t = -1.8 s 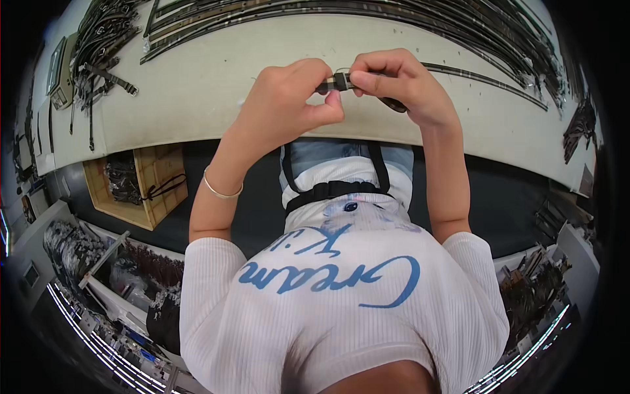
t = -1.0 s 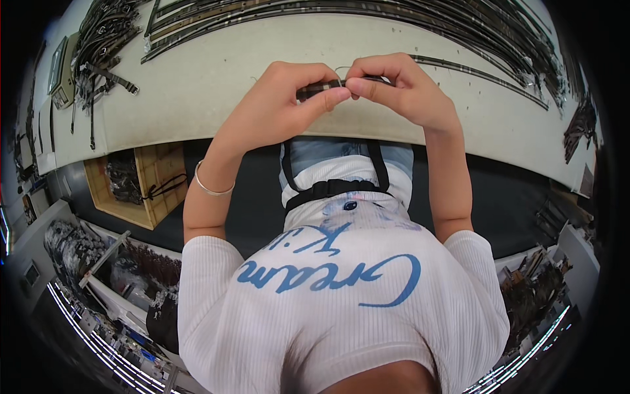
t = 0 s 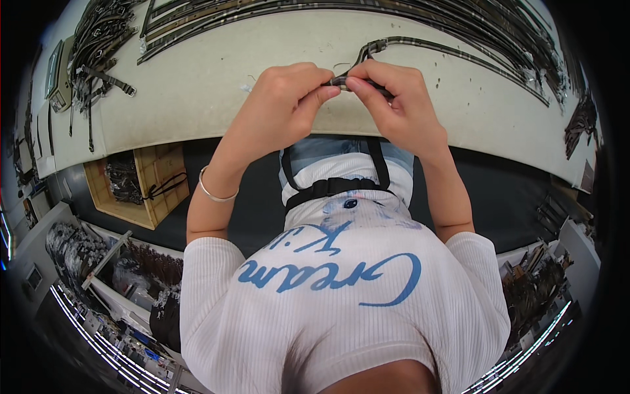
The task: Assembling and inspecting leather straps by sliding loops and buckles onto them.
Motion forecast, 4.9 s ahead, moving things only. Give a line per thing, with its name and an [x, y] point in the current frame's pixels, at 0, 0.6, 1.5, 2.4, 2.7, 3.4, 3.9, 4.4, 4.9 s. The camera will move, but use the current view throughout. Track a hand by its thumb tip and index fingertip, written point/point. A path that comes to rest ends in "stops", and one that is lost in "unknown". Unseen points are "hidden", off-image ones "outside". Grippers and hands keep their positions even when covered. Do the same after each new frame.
plaid leather strap with buckle: [377, 46] [382, 51] [396, 47] [393, 47] [392, 47] [354, 24] [343, 43] [358, 45] [373, 49]
left hand: [337, 94]/[331, 84] [321, 102]/[320, 96] [309, 106]/[312, 122] [312, 103]/[310, 123] [327, 102]/[331, 113] [315, 101]/[318, 108] [324, 111]/[332, 133] [336, 117]/[341, 148] [324, 104]/[322, 124]
right hand: [353, 84]/[354, 88] [342, 110]/[336, 103] [352, 100]/[343, 97] [345, 103]/[348, 102] [343, 103]/[340, 100] [371, 95]/[363, 117] [364, 76]/[345, 93] [343, 93]/[350, 114] [340, 125]/[372, 125]

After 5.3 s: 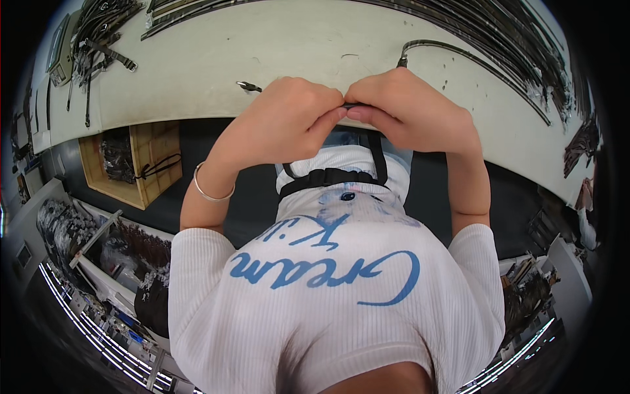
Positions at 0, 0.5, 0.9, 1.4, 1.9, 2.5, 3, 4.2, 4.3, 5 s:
plaid leather strap with buckle: [404, 59] [404, 49] [394, 49] [389, 48] [390, 45] [383, 42] [383, 34] [409, 19] [410, 21] [400, 24]
left hand: [337, 113]/[328, 116] [284, 60]/[311, 35] [303, 50]/[340, 34] [301, 57]/[330, 48] [290, 60]/[328, 52] [337, 54]/[347, 28] [321, 60]/[365, 32] [320, 65]/[326, 44] [324, 69]/[331, 49] [325, 92]/[312, 115]
right hand: [355, 118]/[361, 110] [359, 73]/[357, 71] [349, 73]/[346, 63] [343, 73]/[342, 66] [336, 72]/[334, 59] [350, 71]/[346, 67] [349, 67]/[328, 46] [370, 74]/[366, 71] [369, 76]/[366, 73] [358, 95]/[360, 96]

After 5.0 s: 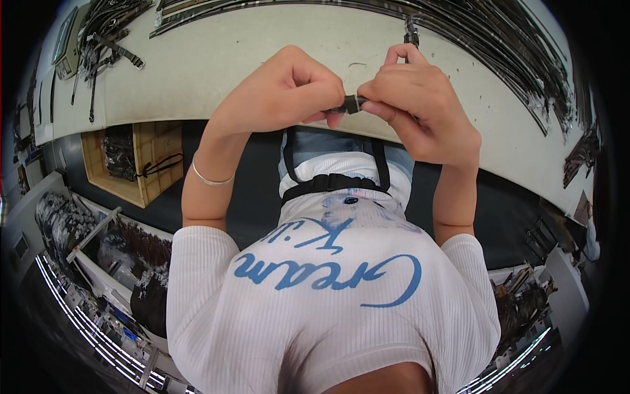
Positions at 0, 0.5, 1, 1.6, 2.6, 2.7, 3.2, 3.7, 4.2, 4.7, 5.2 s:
plaid leather strap with buckle: [411, 35] [402, 34] [408, 34] [411, 48] [403, 39] [399, 35] [396, 35] [402, 36] [405, 48] [394, 85] [397, 68]
left hand: [335, 98]/[322, 120] [340, 105]/[321, 115] [336, 93]/[328, 99] [350, 88]/[343, 103] [336, 79]/[332, 69] [336, 79]/[332, 72] [344, 80]/[333, 74] [331, 83]/[320, 73] [332, 95]/[325, 94] [263, 88]/[266, 97] [222, 79]/[227, 90]
right hand: [367, 103]/[369, 104] [370, 103]/[371, 103] [362, 96]/[362, 80] [360, 98]/[357, 79] [357, 78]/[361, 66] [358, 80]/[360, 67] [349, 88]/[359, 68] [362, 82]/[363, 69] [348, 91]/[351, 81] [362, 91]/[363, 73] [423, 62]/[390, 72]

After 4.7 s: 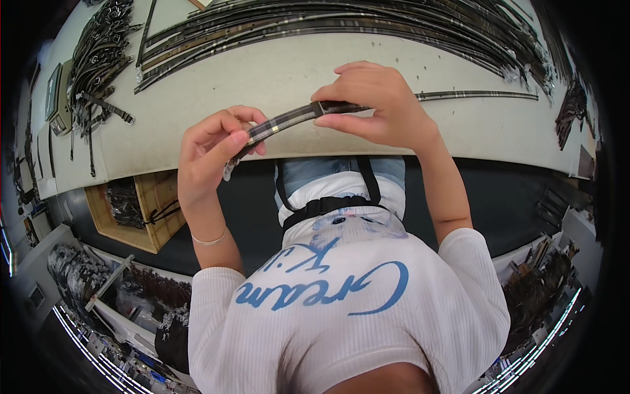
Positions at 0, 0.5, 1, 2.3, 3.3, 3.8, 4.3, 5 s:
plaid leather strap with buckle: [356, 104] [360, 85] [363, 75] [385, 68] outside outside outside hidden
left hand: [238, 136]/[243, 143] [203, 134]/[209, 141] [214, 130]/[214, 141] [286, 112]/[278, 98] outside outside [310, 5]/outside [326, 38]/outside
right hand: [329, 118]/[324, 102] [386, 71]/[357, 90] [388, 64]/[378, 67] [425, 60]/[399, 52] [554, 52]/[553, 47] [551, 41]/[550, 39] [426, 14]/[421, 8] [368, 34]/outside

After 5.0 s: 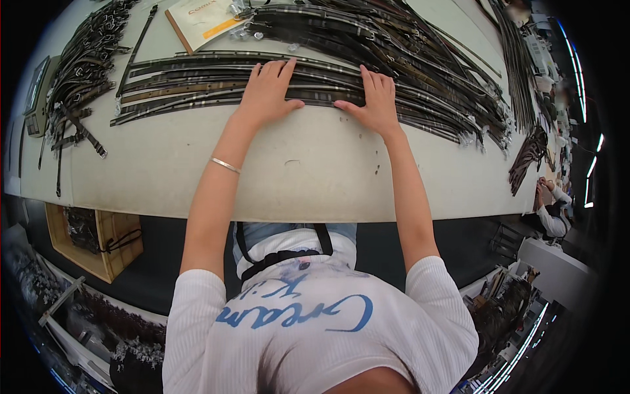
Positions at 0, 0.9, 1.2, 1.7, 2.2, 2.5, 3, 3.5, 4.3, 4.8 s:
bundle of long plaid straps: [310, 83] [312, 101] [340, 101] [326, 100] stops
long olive leather strap: hidden hidden hidden [358, 109] [383, 78] [331, 65] stops
long plaid straps with clasps: hidden hidden hidden hidden hidden hidden [396, 108] [353, 95] [345, 99] [345, 100]
left hand: [300, 102]/[293, 61] [285, 87]/[289, 77] [289, 80]/[290, 77] [302, 116]/[293, 111] [284, 67]/[272, 62] [279, 66]/[273, 55] [416, 124]/[406, 111] [248, 28]/[232, 12] unknown
right hand: [339, 102]/[361, 68] [413, 114]/[407, 98] [422, 114]/[427, 99] [435, 106]/[427, 121] [448, 113]/[442, 121] [451, 116]/[447, 122] [517, 154]/[516, 144] [512, 155]/[512, 145] [495, 139]/[493, 131] [489, 134]/[486, 126]

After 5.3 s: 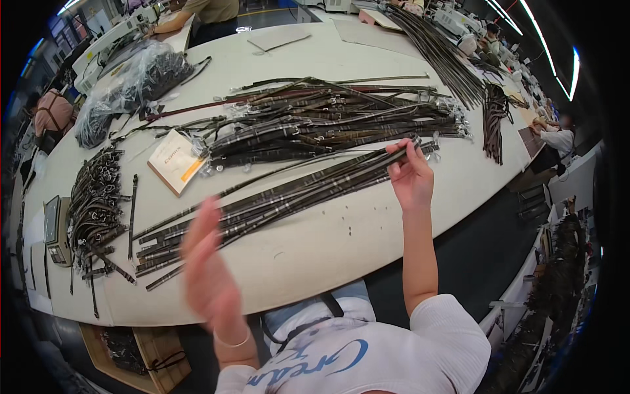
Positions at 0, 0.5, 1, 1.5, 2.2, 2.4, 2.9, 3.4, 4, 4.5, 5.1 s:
long plaid straps with clasps: [290, 195] [279, 219] [287, 216] [290, 220] [302, 209] [301, 206] [307, 204] [308, 221] [276, 236] [265, 226] [275, 231]
left hand: [208, 305]/[183, 256] [319, 216]/[317, 204] [233, 253]/[221, 255] [155, 250]/[142, 264] [189, 243]/[184, 245] [242, 235]/[241, 233] [262, 202]/[283, 215] [257, 217]/[258, 220] [124, 273]/[128, 260] [147, 267]/[153, 265] [158, 270]/[162, 269]
right hand: [414, 144]/[405, 143] [393, 158]/[373, 156] [412, 150]/[398, 146] [425, 165]/[417, 167] [431, 169]/[421, 171] [432, 172]/[420, 173] [429, 181]/[416, 180] [444, 184]/[433, 170] [440, 172]/[433, 171] [437, 164]/[434, 167] [438, 163]/[437, 166]

